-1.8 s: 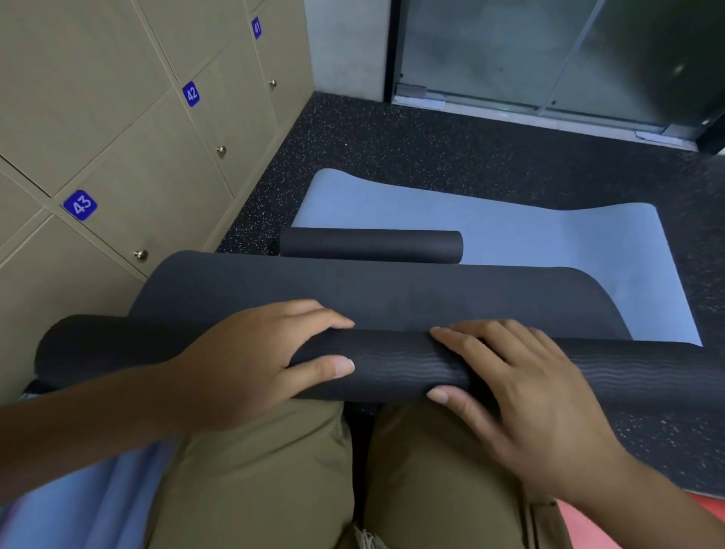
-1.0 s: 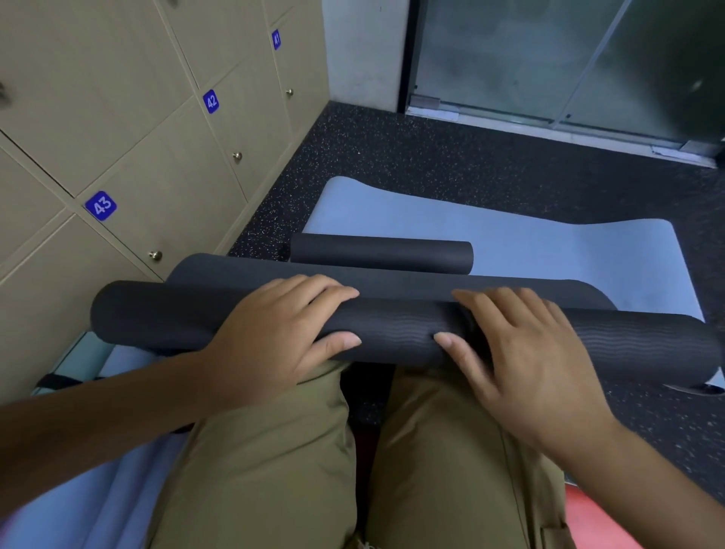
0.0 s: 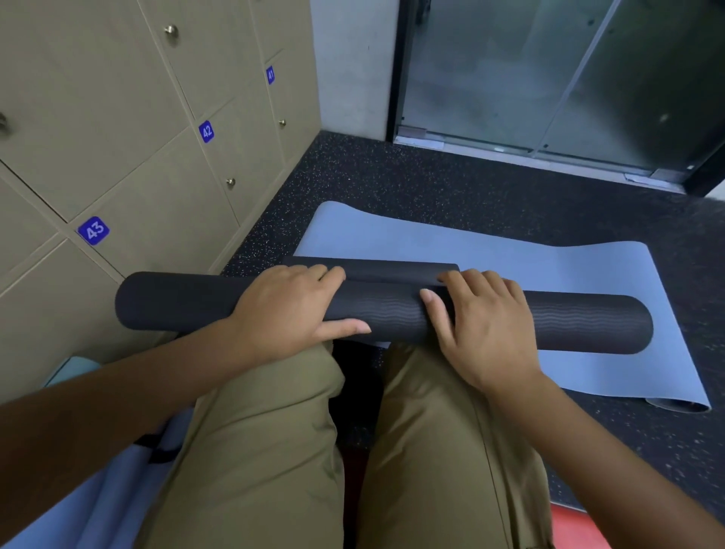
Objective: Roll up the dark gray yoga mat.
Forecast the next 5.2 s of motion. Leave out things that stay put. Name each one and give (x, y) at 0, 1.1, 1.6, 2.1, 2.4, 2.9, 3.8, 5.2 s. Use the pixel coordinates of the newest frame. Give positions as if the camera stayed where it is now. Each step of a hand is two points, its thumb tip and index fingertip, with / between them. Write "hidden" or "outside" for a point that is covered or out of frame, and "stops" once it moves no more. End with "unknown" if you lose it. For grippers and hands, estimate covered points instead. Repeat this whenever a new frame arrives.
dark gray yoga mat: (385, 311) (383, 281) (375, 278) (381, 225) (393, 145) outside outside outside
left hand: (367, 323)/(329, 286) (364, 281)/(333, 269) (342, 309)/(334, 250) (351, 239)/(336, 187) (354, 142)/(329, 76) outside unknown
right hand: (433, 289)/(452, 296) (406, 288)/(439, 263) (403, 264)/(430, 268) (433, 253)/(435, 185) (459, 157)/(471, 74) outside unknown

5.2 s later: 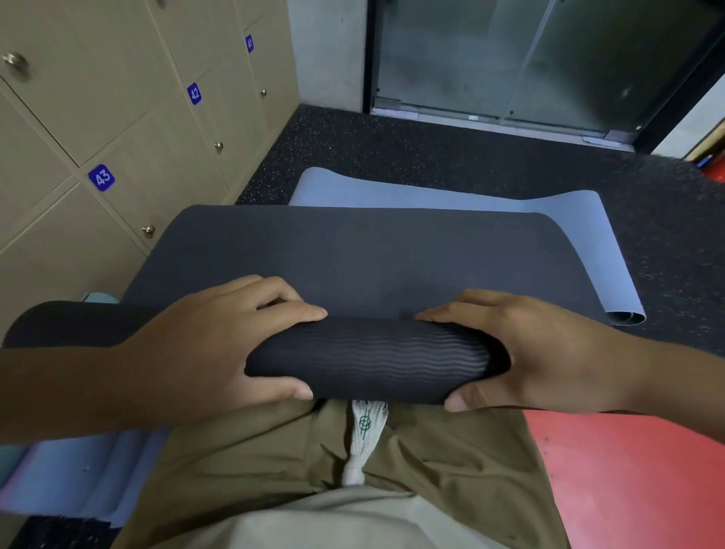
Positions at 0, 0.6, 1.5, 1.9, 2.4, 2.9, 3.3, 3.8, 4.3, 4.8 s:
dark gray yoga mat: (374, 345) (368, 315) (377, 273) (376, 256) (380, 241) (383, 227) (381, 221) (380, 209) (378, 200) (378, 190)
left hand: (313, 394)/(325, 319) (314, 327)/(338, 283) (335, 285)/(353, 243) (336, 273)/(340, 235) (341, 264)/(347, 222) (350, 237)/(354, 207) (353, 244)/(358, 204) (366, 214)/(368, 180) (359, 223)/(352, 176) (366, 193)/(360, 168)
right hand: (450, 408)/(414, 314) (430, 365)/(412, 298) (424, 305)/(419, 257) (420, 265)/(409, 236) (421, 236)/(418, 218) (422, 229)/(418, 210) (419, 203)/(417, 200) (418, 213)/(427, 191) (415, 178)/(418, 188) (404, 184)/(419, 176)

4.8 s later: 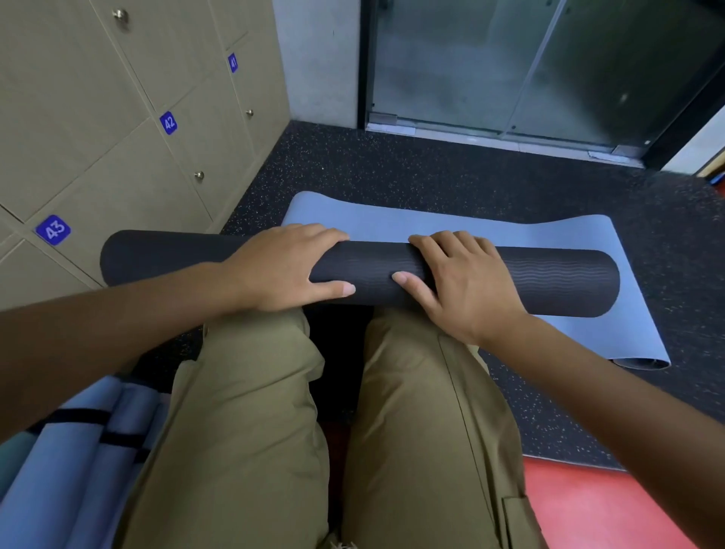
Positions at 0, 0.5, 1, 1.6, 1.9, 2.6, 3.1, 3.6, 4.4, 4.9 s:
dark gray yoga mat: (368, 273) (361, 258) (362, 253) (361, 257) (358, 251) (353, 79) outside outside outside outside
left hand: (353, 287)/(346, 240) (332, 295)/(311, 224) (337, 263)/(316, 245) (336, 289)/(334, 220) (339, 272)/(328, 225) (316, 77)/outside unknown
right hand: (402, 271)/(420, 250) (393, 222)/(409, 247) (385, 275)/(403, 220) (384, 248)/(399, 239) (382, 247)/(395, 229) (421, 91)/outside unknown

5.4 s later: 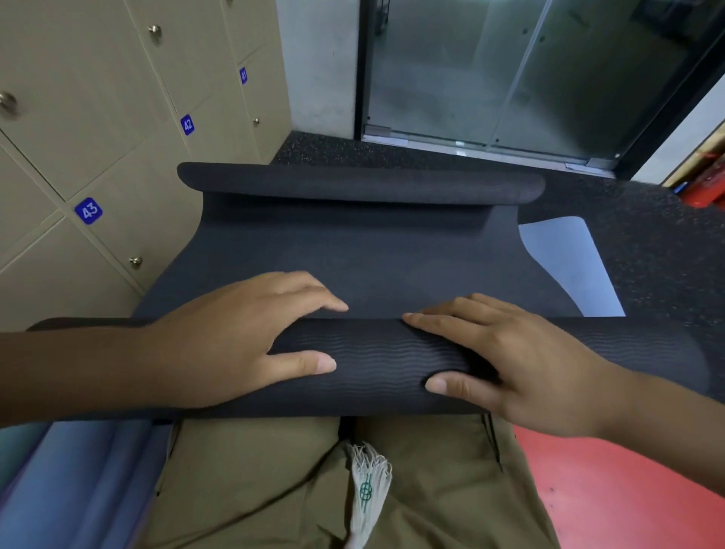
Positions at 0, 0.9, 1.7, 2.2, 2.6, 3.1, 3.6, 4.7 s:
dark gray yoga mat: (376, 345) (368, 291) (368, 261) (364, 241) (362, 233) (363, 219) (355, 216) (355, 218)
left hand: (334, 367)/(352, 311) (341, 304)/(357, 254) (346, 298)/(344, 244) (343, 252)/(343, 217) (349, 263)/(340, 218) (359, 222)/(348, 201) (352, 241)/(331, 188) (344, 240)/(342, 188)
right hand: (430, 377)/(407, 314) (413, 309)/(409, 265) (403, 241)/(410, 227) (397, 246)/(409, 224) (392, 211)/(399, 214) (393, 217)/(408, 196) (384, 190)/(401, 205) (391, 228)/(390, 208)

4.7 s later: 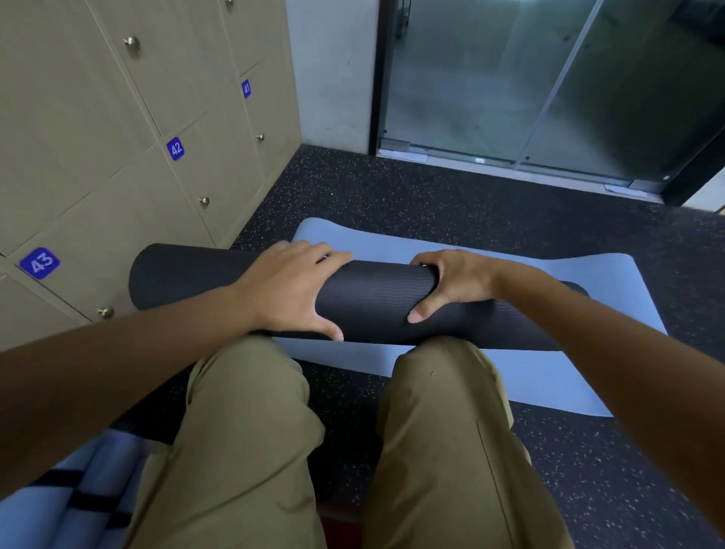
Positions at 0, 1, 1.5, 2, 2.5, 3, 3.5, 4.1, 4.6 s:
dark gray yoga mat: (362, 301) (394, 290) hidden hidden outside outside outside outside (405, 524)
left hand: (345, 340)/(346, 256) (305, 359)/(321, 194) unknown
right hand: (412, 320)/(410, 284) (513, 368)/(494, 176) unknown

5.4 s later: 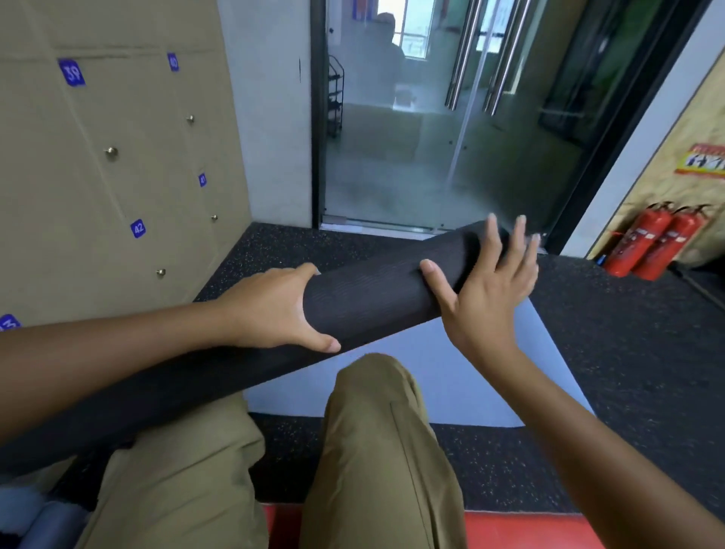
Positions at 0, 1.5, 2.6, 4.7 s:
dark gray yoga mat: (300, 323) (306, 383) (312, 376) hidden
left hand: (342, 348)/(325, 287) (331, 342)/(341, 309) (319, 367)/(341, 319) unknown
right hand: (428, 257)/(491, 221) (290, 385)/(318, 322) (309, 387)/(326, 332) outside

